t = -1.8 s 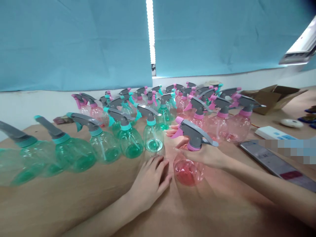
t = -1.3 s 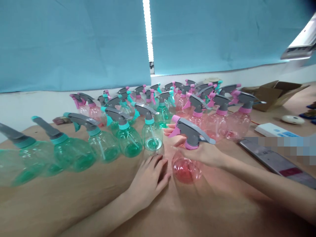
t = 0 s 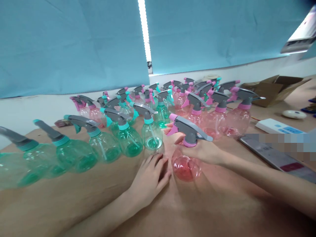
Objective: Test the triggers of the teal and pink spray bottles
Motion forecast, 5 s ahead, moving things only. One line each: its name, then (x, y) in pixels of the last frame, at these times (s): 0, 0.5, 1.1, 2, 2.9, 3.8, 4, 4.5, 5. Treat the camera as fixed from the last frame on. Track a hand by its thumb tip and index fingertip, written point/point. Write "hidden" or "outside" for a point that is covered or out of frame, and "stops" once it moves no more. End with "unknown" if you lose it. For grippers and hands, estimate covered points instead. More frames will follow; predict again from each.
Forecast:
right hand: (179, 145)/(183, 148) (180, 147)/(184, 150) (180, 147)/(179, 146) (177, 147)/(168, 143) (177, 147)/(175, 148) (179, 148)/(171, 139) (180, 149)/(169, 138) (182, 148)/(183, 147) (178, 147)/(172, 141)

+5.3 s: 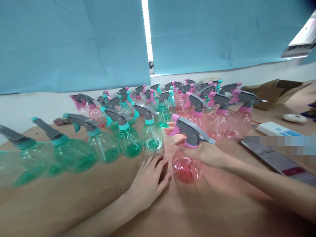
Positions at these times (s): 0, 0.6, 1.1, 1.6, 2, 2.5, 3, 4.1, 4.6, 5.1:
right hand: (179, 146)/(174, 141) (178, 147)/(184, 151) (178, 146)/(182, 152) (180, 146)/(182, 149) (178, 148)/(170, 142) (182, 148)/(179, 145) (181, 148)/(181, 148) (177, 146)/(167, 139) (175, 147)/(165, 134) (177, 146)/(167, 140)

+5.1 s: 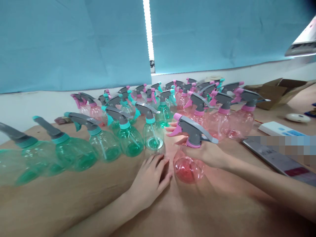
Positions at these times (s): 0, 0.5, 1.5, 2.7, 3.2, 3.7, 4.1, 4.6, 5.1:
pink spray bottle with grey head: (191, 154) (190, 154) (192, 154) (192, 158) (184, 148) (175, 130) (174, 126) stops
right hand: (179, 146)/(168, 139) (180, 146)/(181, 149) (183, 149)/(172, 143) (179, 152)/(177, 130) (184, 157)/(188, 137) (174, 132)/(178, 120) (172, 130)/(177, 116) (202, 123)/(207, 115) (192, 124)/(198, 115)

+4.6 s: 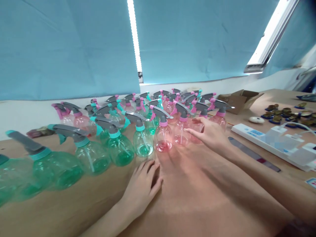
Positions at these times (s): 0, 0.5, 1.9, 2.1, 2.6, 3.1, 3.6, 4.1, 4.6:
pink spray bottle with grey head: (182, 128) (184, 128) (176, 186) (176, 183) (179, 156) (178, 153) stops
left hand: (159, 177)/(161, 166) (159, 177)/(160, 166) (185, 210)/(169, 158) (185, 210)/(173, 166) (170, 189)/(166, 166) (168, 188)/(168, 167) (166, 187)/(168, 170) stops
right hand: (187, 129)/(191, 122) (179, 130)/(183, 122) (158, 176)/(157, 161) (159, 170)/(159, 161) (167, 140)/(177, 140) (168, 140)/(181, 142) (166, 143)/(165, 140) (165, 144)/(167, 142) (163, 145)/(169, 143)

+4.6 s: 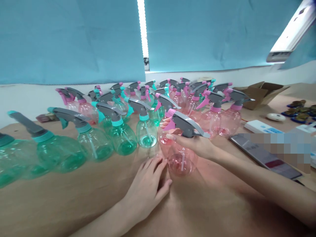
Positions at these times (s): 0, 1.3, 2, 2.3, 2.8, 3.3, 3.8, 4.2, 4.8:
right hand: (168, 136)/(174, 135) (168, 139)/(171, 135) (168, 137)/(179, 136) (172, 139)/(184, 139) (171, 141)/(169, 132) (173, 143)/(166, 135) (174, 146)/(165, 139) (172, 145)/(161, 136) (173, 145)/(168, 143)

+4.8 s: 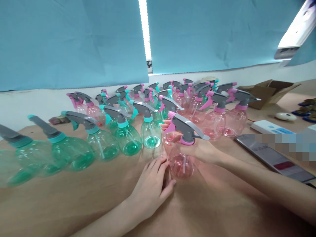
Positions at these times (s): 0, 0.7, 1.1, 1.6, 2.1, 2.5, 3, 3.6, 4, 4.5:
right hand: (176, 146)/(172, 143) (178, 147)/(175, 144) (179, 146)/(176, 142) (181, 148)/(176, 145) (178, 149)/(172, 148) (179, 148)/(166, 140) (176, 145)/(165, 134) (178, 142)/(169, 132) (180, 143)/(179, 143) (181, 143)/(179, 140)

